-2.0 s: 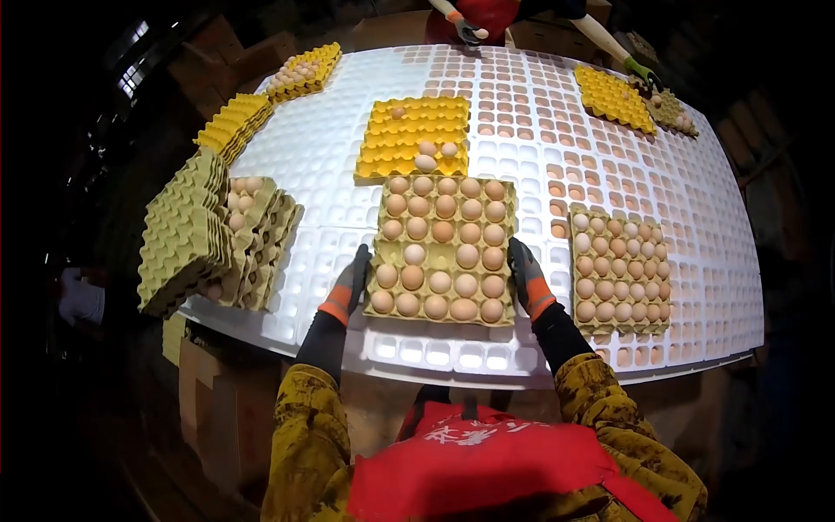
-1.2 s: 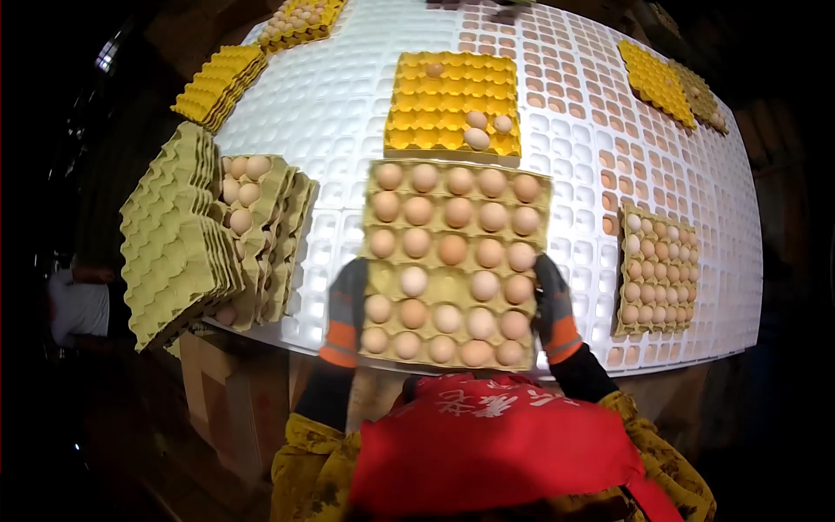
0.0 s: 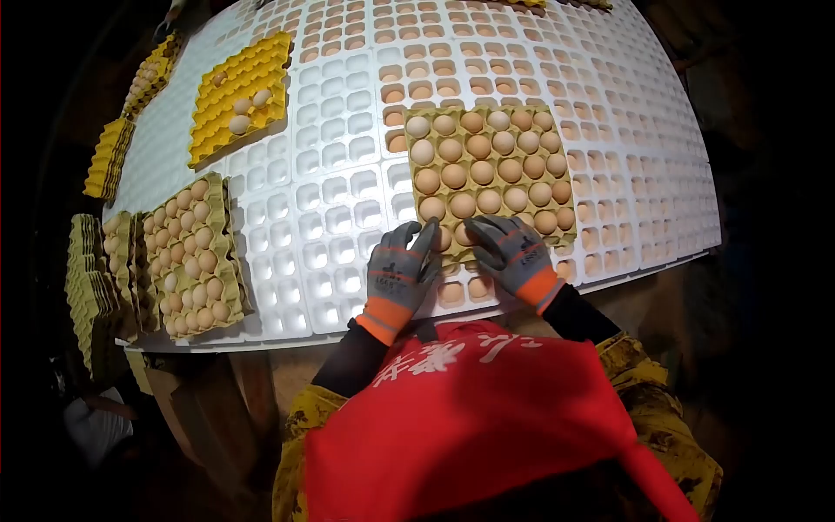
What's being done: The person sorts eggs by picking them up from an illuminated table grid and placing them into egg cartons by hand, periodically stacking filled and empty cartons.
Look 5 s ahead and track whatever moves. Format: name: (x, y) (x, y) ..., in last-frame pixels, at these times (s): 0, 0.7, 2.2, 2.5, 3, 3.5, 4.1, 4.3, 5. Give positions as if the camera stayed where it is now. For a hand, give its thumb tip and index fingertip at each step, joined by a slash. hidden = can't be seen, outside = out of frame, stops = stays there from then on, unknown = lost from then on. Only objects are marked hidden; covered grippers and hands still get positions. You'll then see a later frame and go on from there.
handful of eggs: hidden (424, 207) (256, 242) (271, 204) (267, 212) (271, 235) (272, 205) hidden hidden
handful of eggs: hidden (466, 202) (323, 190) (369, 177) hidden hidden hidden hidden hidden
stained brown egg: hidden hidden hidden hidden hidden (283, 217) (351, 209) (359, 216) (499, 352)
left hand: (432, 263)/(432, 224) (434, 226)/(438, 201) (262, 241)/(258, 235) (278, 211)/(266, 197) (271, 216)/(262, 209) (285, 234)/(270, 211) (285, 196)/(277, 177) (284, 201)/(285, 179) (363, 276)/(365, 252)
right hand: (481, 255)/(473, 225) (468, 218)/(461, 192) (323, 206)/(323, 180) (358, 174)/(358, 156) (370, 158)/(371, 140) (283, 214)/(288, 197) (369, 199)/(341, 205) (378, 209)/(348, 207) (514, 353)/(500, 330)

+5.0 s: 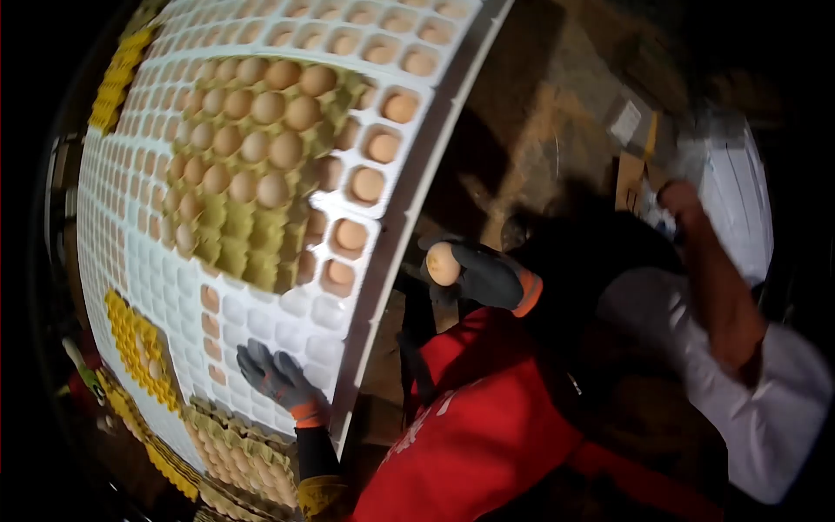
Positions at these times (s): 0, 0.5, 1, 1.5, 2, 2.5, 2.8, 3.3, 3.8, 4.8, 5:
stained brown egg: (444, 264) (392, 278) (340, 208) hidden hidden hidden hidden hidden hidden hidden hidden
left hand: (279, 356)/(257, 341) (298, 367)/(274, 346) (285, 360)/(275, 348) (321, 338)/(301, 314) unknown
right hand: (456, 248)/(421, 240) (392, 276)/(394, 262) (337, 216)/(340, 203) (309, 180)/(312, 166) unknown

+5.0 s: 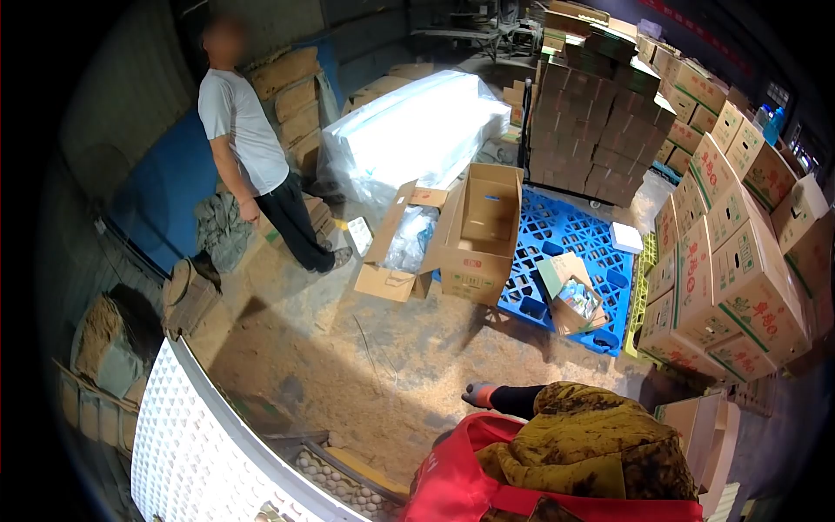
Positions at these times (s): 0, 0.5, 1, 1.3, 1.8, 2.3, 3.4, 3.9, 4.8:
left hand: (340, 493)/(322, 488) (333, 503)/(316, 500) outside outside outside outside outside outside outside
right hand: (460, 395)/(472, 397) (457, 386)/(468, 386) (363, 277)/(362, 279) (282, 487)/(271, 487) outside outside outside outside outside

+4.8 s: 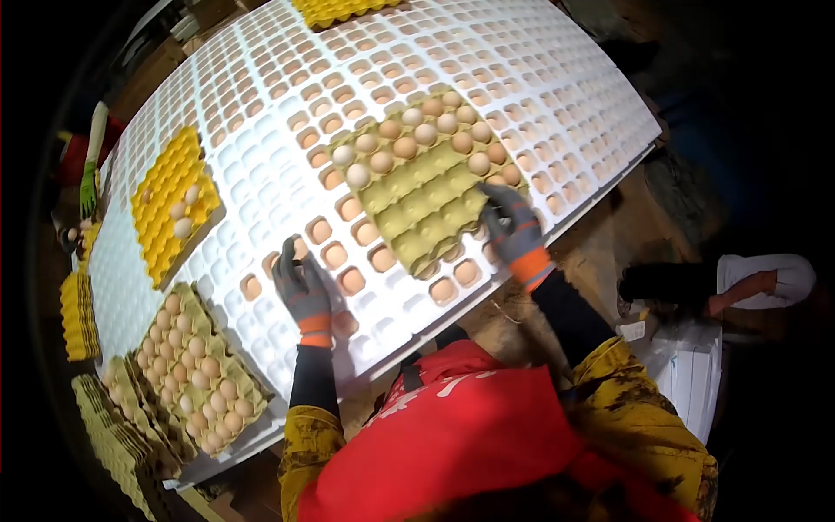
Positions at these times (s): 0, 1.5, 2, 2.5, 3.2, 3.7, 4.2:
handful of eggs: hidden (456, 131) (394, 195) (308, 343) (327, 377) (346, 293) (358, 295)
cracked brown egg: hidden (509, 125) (521, 142) (431, 102) (186, 180) stops
brown egg: hidden (530, 140) (542, 158) (449, 117) hidden hidden hidden
left hand: (309, 260)/(298, 239) (474, 152)/(462, 135) (383, 185)/(396, 184) (289, 336)/(308, 327) (319, 380)/(323, 368) (335, 284)/(348, 275) (347, 289)/(363, 282)
right hand: (485, 211)/(482, 188) (514, 115)/(503, 111) (525, 158)/(525, 124) (444, 90)/(422, 91) (180, 165)/(185, 154) (499, 130)/(483, 107) (478, 126)/(463, 99)

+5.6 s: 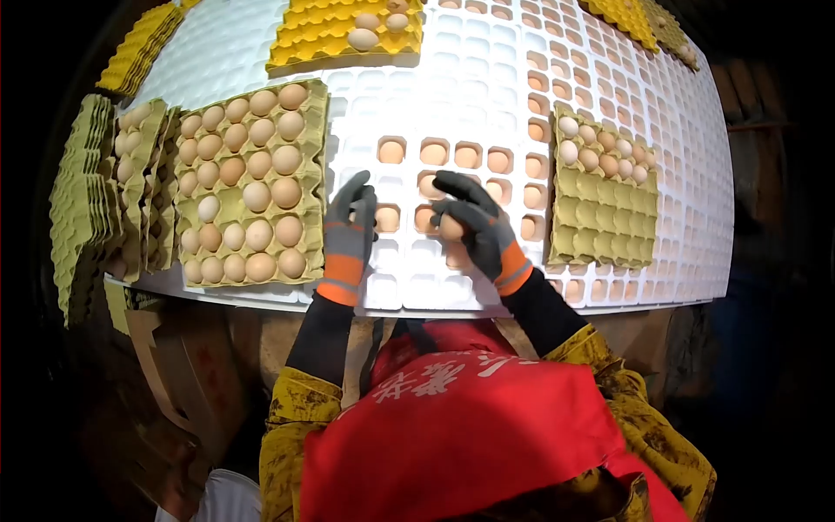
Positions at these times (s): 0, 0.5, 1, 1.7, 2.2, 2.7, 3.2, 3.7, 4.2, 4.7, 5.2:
handful of eggs: hidden hidden (615, 161) (638, 163) (647, 139) (435, 297) (423, 279) (414, 303) hidden hidden hidden
handful of eggs: hidden hidden (651, 178) (690, 175) (680, 169) (532, 262) (539, 266) hidden hidden hidden hidden
left hand: (369, 196)/(365, 175) (412, 185)/(414, 164) (614, 184)/(627, 161) (643, 154)/(638, 142) (650, 145)/(635, 127) (443, 309)/(432, 276) (431, 303)/(444, 274) (432, 299)/(423, 267) (440, 256)/(446, 229) (567, 189)/(575, 163) (578, 157)/(568, 142)
right hand: (450, 220)/(441, 196) (501, 271)/(501, 247) (647, 189)/(650, 165) (688, 169)/(681, 156) (681, 173)/(673, 158) (537, 278)/(532, 255) (540, 286)/(540, 259) (483, 298)/(480, 276) (628, 199)/(629, 177) (661, 157)/(650, 139) (661, 142)/(647, 119)

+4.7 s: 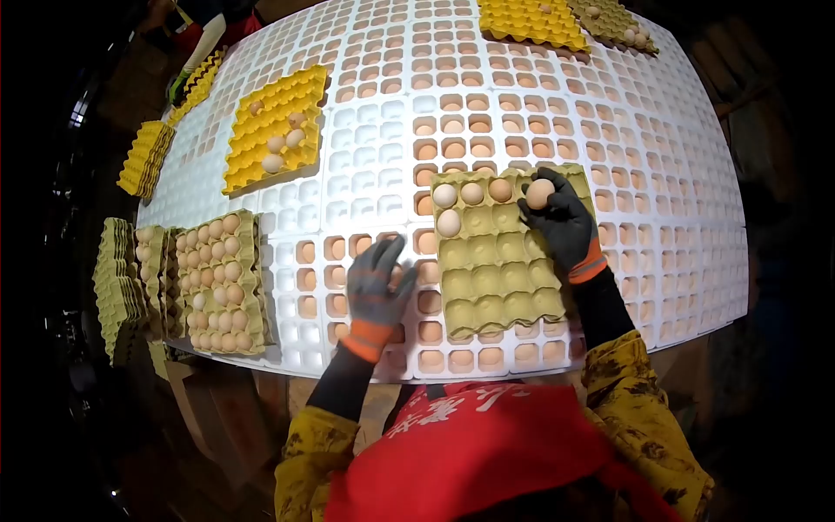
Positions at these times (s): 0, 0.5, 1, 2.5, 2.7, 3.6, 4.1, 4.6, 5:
green pulp egg tray: (506, 251) (506, 251) (506, 251) (506, 251) (506, 251) (506, 251) (506, 251) (443, 215) (95, 322)
handful of eggs: (539, 194) (544, 177) hidden (336, 343) (305, 349) hidden hidden hidden hidden
pair of pale eggs: (446, 209) (446, 214) (443, 211) (295, 371) hidden hidden hidden hidden hidden
left hand: (408, 271)/(403, 246) (446, 226)/(439, 211) (438, 221)/(438, 206) (301, 374)/(286, 357) (289, 376)/(276, 358) (307, 363)/(289, 346) (395, 340)/(380, 307) (359, 337)/(327, 292) (115, 400)/(108, 392)
right hand: (546, 193)/(534, 174) (546, 173)/(531, 149) (486, 187)/(478, 175) (334, 339)/(331, 327) (304, 359)/(300, 336) (263, 314)/(252, 287) (566, 280)/(590, 258) (580, 244)/(581, 216) (85, 260)/(81, 245)

